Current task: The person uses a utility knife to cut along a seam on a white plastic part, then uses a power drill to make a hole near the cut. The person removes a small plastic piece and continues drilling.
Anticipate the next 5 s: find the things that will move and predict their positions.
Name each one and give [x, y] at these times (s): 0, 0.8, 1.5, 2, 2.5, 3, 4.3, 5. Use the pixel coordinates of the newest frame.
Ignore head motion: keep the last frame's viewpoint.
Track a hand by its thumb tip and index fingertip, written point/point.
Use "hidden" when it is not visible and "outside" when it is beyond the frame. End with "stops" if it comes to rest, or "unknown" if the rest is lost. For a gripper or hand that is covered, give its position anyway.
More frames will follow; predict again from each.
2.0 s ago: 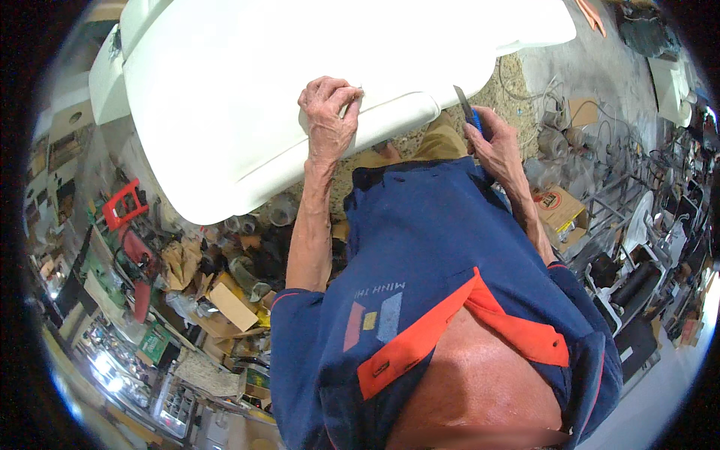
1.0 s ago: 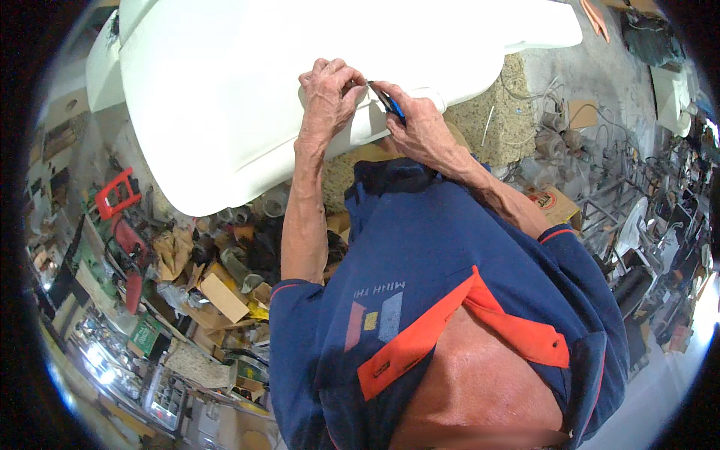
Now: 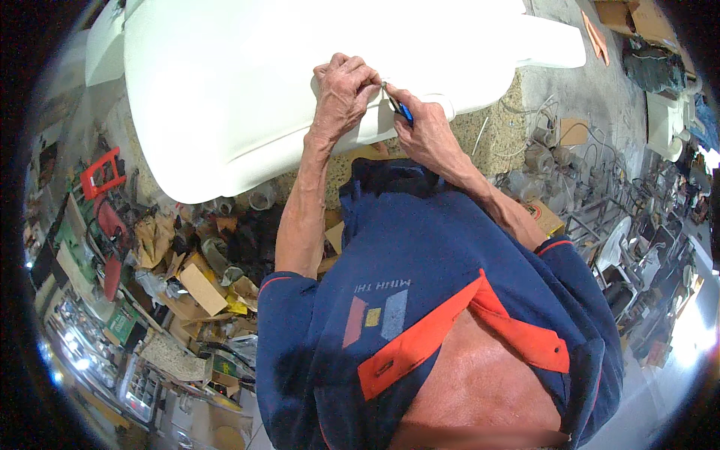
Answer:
blue utility knife: [401, 108] [398, 105] [426, 74] [418, 73] [413, 74] [430, 66] [534, 209] hidden
left hand: [379, 88]/[377, 84] [376, 88]/[373, 84] [385, 84]/[381, 85] [386, 86]/[383, 85] [387, 88]/[383, 84] [382, 90]/[380, 81] [350, 64]/[332, 68] [321, 66]/[305, 63]
right hand: [399, 119]/[389, 89] [400, 115]/[386, 85] [431, 79]/[396, 66] [431, 77]/[393, 72] [426, 76]/[388, 76] [443, 72]/[414, 55] [535, 204]/[541, 201] [480, 366]/[479, 372]

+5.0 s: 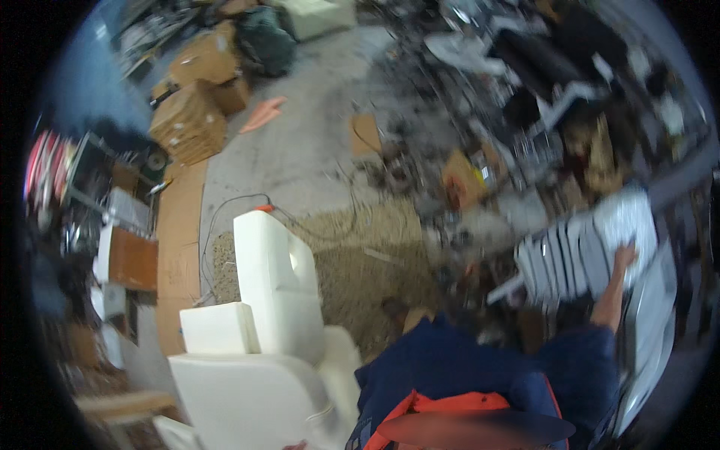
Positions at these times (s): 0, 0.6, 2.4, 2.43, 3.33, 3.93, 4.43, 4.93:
left hand: [302, 443]/outside [306, 439]/[310, 443] [301, 434]/[302, 434] stops
right hand: [618, 247]/[626, 244] [399, 256]/[394, 246] [307, 431]/[303, 427] [307, 432]/[303, 427] [312, 431]/[301, 435] [307, 430]/[303, 428] [306, 431]/[305, 425] [428, 274]/[422, 258]

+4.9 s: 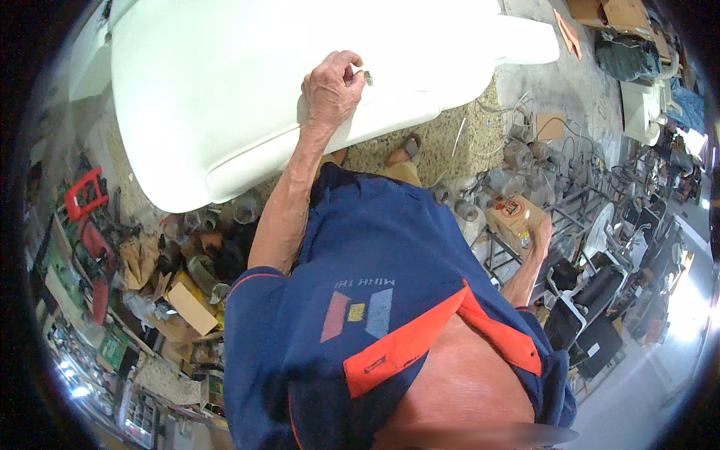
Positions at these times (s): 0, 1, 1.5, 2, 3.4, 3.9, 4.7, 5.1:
left hand: [358, 72]/[357, 72] [365, 88]/[365, 86] [369, 79]/[360, 74] [368, 73]/[363, 70] [362, 89]/[360, 86] [363, 90]/[361, 88] [360, 93]/[358, 91] [354, 93]/[353, 91]
right hand: [530, 214]/[538, 208] [378, 81]/[380, 80] [386, 82]/[383, 81] [385, 90]/[380, 86] [374, 79]/[376, 78] [385, 67]/[387, 65] [369, 86]/[365, 80] [364, 80]/[367, 77]

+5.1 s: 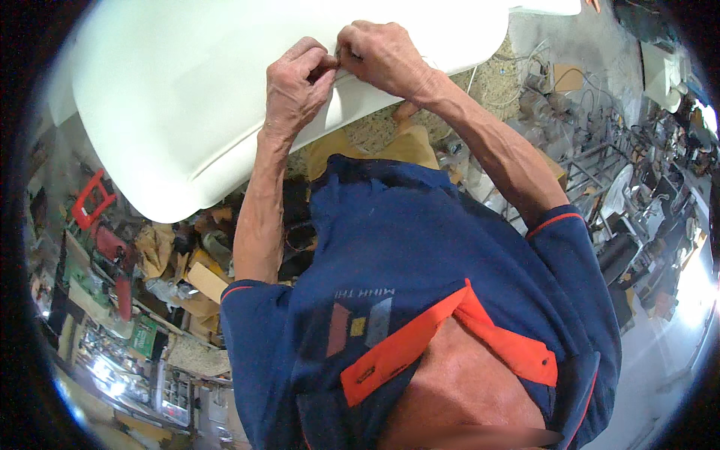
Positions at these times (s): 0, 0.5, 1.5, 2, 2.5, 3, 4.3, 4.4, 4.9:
left hand: [332, 68]/[330, 66] [340, 49]/[328, 46] [321, 48]/[317, 51] [342, 46]/[338, 46] [353, 67]/[355, 59] [355, 61]/[351, 56] [336, 52]/[339, 37] [344, 58]/[347, 46] [351, 69]/[348, 67]
right hand: [343, 49]/[347, 44] [543, 199]/[550, 194] [352, 88]/[347, 71] [380, 55]/[359, 45] [396, 61]/[371, 48] [391, 52]/[395, 53] [453, 85]/[453, 86] [529, 150]/[528, 155] [473, 113]/[463, 88]

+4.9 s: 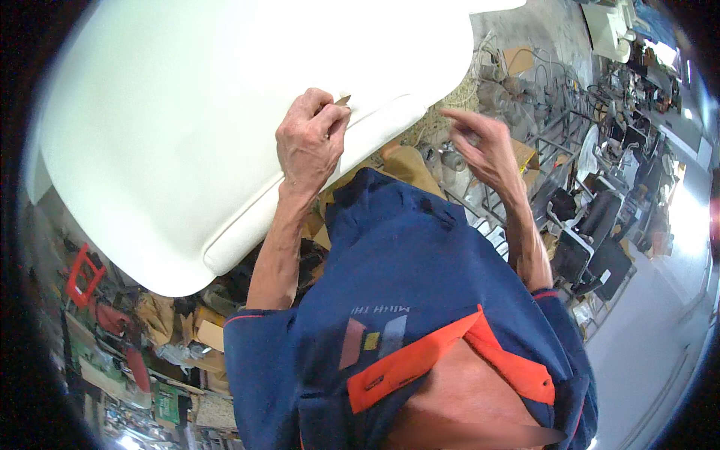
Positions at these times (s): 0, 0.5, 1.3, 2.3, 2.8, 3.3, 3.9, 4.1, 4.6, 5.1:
left hand: [345, 116]/[343, 115] [346, 115]/[341, 111] [348, 117]/[344, 117] [337, 121]/[333, 123] [338, 110]/[338, 105] [311, 89]/[268, 66] [372, 10]/[322, 8] [359, 8]/[312, 19] [369, 6]/[329, 33] outside
right hand: [459, 135]/[447, 115] [368, 105]/[363, 100] [367, 111]/[372, 104] [341, 109]/[353, 99] [512, 160]/[517, 157] [466, 187]/[465, 184] [521, 133]/[517, 129] [522, 89]/[519, 86] [540, 70]/[535, 71] [550, 5]/[548, 6]

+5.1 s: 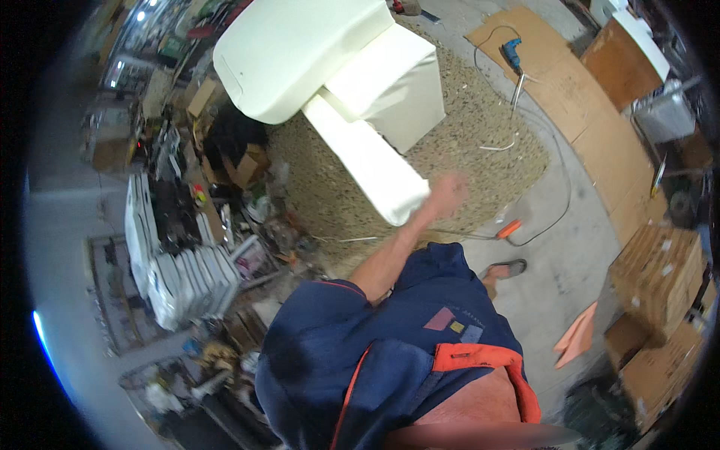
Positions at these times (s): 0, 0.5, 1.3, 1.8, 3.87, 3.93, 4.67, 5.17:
blue corded power drill: [512, 54] [512, 54] [512, 54] [512, 54] [300, 233] [286, 231] [227, 221] [154, 148]
orange power strip: [509, 229] [509, 229] [509, 229] [509, 229] hidden hidden [369, 345] [200, 309]
left hand: [464, 192]/[463, 175] [464, 224]/[464, 228] [508, 164]/[501, 168] [592, 142]/[591, 149] unknown
right hand: [493, 337]/[489, 335] [633, 228]/[631, 223] [591, 61]/[588, 63] [538, 33]/[535, 35] [419, 223]/[380, 200] [375, 252]/[339, 223] [218, 217]/[203, 219] [158, 174]/[159, 161]

